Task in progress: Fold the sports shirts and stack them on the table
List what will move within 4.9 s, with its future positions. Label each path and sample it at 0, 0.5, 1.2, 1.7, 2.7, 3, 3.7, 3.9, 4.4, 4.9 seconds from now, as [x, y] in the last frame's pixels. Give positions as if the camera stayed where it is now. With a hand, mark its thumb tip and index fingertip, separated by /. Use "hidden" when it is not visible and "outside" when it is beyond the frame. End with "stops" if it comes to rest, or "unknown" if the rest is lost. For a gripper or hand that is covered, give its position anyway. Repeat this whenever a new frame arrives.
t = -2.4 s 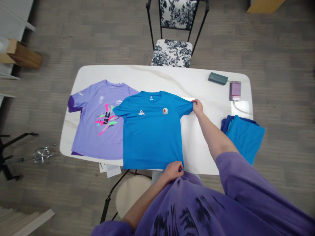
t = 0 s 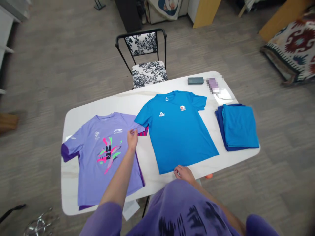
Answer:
bright blue sports shirt: [178, 131] [176, 129] [185, 126] [190, 124] [183, 122] [181, 120] [178, 121] [177, 119] [182, 123] [188, 127]
left hand: [136, 131]/[134, 130] [135, 117]/[133, 118] [160, 97]/[157, 97] [186, 99]/[183, 99] [170, 131]/[167, 122] [169, 131]/[167, 122] [168, 132]/[166, 123] [168, 132]/[166, 123] [169, 133]/[166, 124] [171, 129]/[169, 125]
right hand: [176, 173]/[175, 173] [158, 175]/[158, 174] [177, 171]/[173, 168] [192, 166]/[190, 162] [179, 99]/[180, 99] [167, 95]/[169, 95] [154, 95]/[155, 95] [154, 95]/[155, 94] [176, 153]/[172, 150] [208, 156]/[207, 151]

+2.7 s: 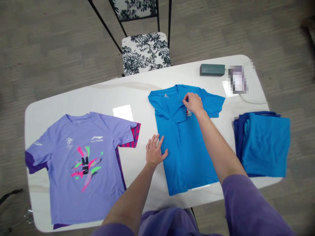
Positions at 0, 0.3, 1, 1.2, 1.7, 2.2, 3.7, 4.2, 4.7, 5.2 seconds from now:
bright blue sports shirt: [186, 139] [183, 137] [179, 136] [178, 134] [185, 137] [193, 146] [184, 148] [185, 150] [184, 144] [187, 143]
right hand: [184, 100]/[186, 101] [166, 95]/[169, 93] [146, 90]/[149, 90] [144, 93]/[147, 90] [172, 180]/[168, 175] [219, 196]/[218, 187] [203, 196]/[202, 194] [202, 174]/[201, 171] [198, 167]/[198, 164] [197, 166]/[197, 164]

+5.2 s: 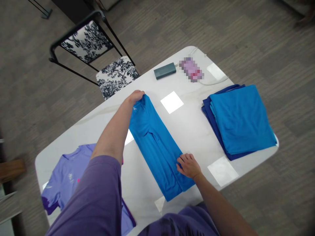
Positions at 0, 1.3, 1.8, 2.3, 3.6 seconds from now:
bright blue sports shirt: [159, 146] [158, 151] [158, 155] [159, 204] [150, 155]
left hand: [145, 95]/[143, 96] [166, 210]/[163, 208] unknown
right hand: [178, 165]/[178, 162] [179, 176]/[180, 173] [196, 202]/[197, 202] outside [150, 146]/[154, 140]

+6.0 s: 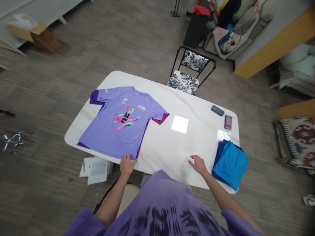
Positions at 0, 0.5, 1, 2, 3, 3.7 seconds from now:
lavender printed sports shirt: [122, 122] [120, 121] [121, 122] [145, 137] [181, 146] [182, 139]
left hand: [135, 159]/[132, 156] [125, 154]/[126, 154] [125, 157]/[127, 157] [168, 176]/[169, 178] [186, 117]/[183, 111] [188, 110]/[182, 104]
right hand: [189, 161]/[190, 159] [156, 118]/[158, 117] [155, 111]/[157, 113] [184, 122]/[183, 118] [211, 124]/[213, 122] [210, 119]/[216, 117]

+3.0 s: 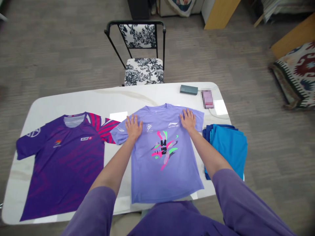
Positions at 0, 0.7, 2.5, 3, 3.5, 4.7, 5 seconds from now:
lavender printed sports shirt: [163, 152] [162, 138] [156, 153] [143, 157] [148, 159] [185, 158] [171, 151]
left hand: [142, 122]/[136, 115] [144, 110]/[136, 104] [112, 123]/[107, 122] [112, 125]/[111, 126] [112, 127]/[110, 124] [158, 143]/[156, 133] [147, 148]/[145, 137]
right hand: [181, 115]/[183, 110] [179, 108]/[186, 101] [124, 215]/[124, 212] [120, 201]/[122, 198] [123, 201]/[124, 200] [164, 193]/[163, 189] [160, 147]/[160, 145]

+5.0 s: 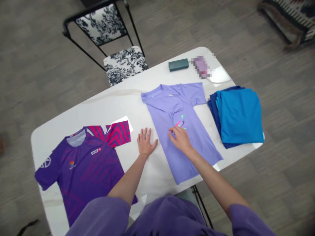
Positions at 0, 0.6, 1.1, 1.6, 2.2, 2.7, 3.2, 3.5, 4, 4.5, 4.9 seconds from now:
lavender printed sports shirt: [181, 131] [171, 129] [170, 130] [165, 125] [174, 126] [175, 127] [173, 127] [172, 126] [172, 125] [174, 126] [179, 131]
left hand: [156, 140]/[150, 130] [152, 138]/[147, 128] [151, 138]/[147, 129] [151, 139]/[147, 129] [151, 138]/[148, 128] [152, 138]/[148, 128] [152, 138]/[148, 129] [152, 139]/[148, 129] [152, 139]/[149, 129] [155, 139]/[151, 130] [152, 135]/[149, 130]
right hand: [169, 134]/[168, 132] [141, 99]/[140, 99] [139, 95]/[142, 96] [139, 92]/[140, 90] [166, 94]/[170, 91] [176, 94]/[178, 93] [175, 109]/[178, 111] [177, 113]/[180, 111] [169, 115]/[173, 101] [167, 137]/[169, 125] [218, 163]/[222, 157]

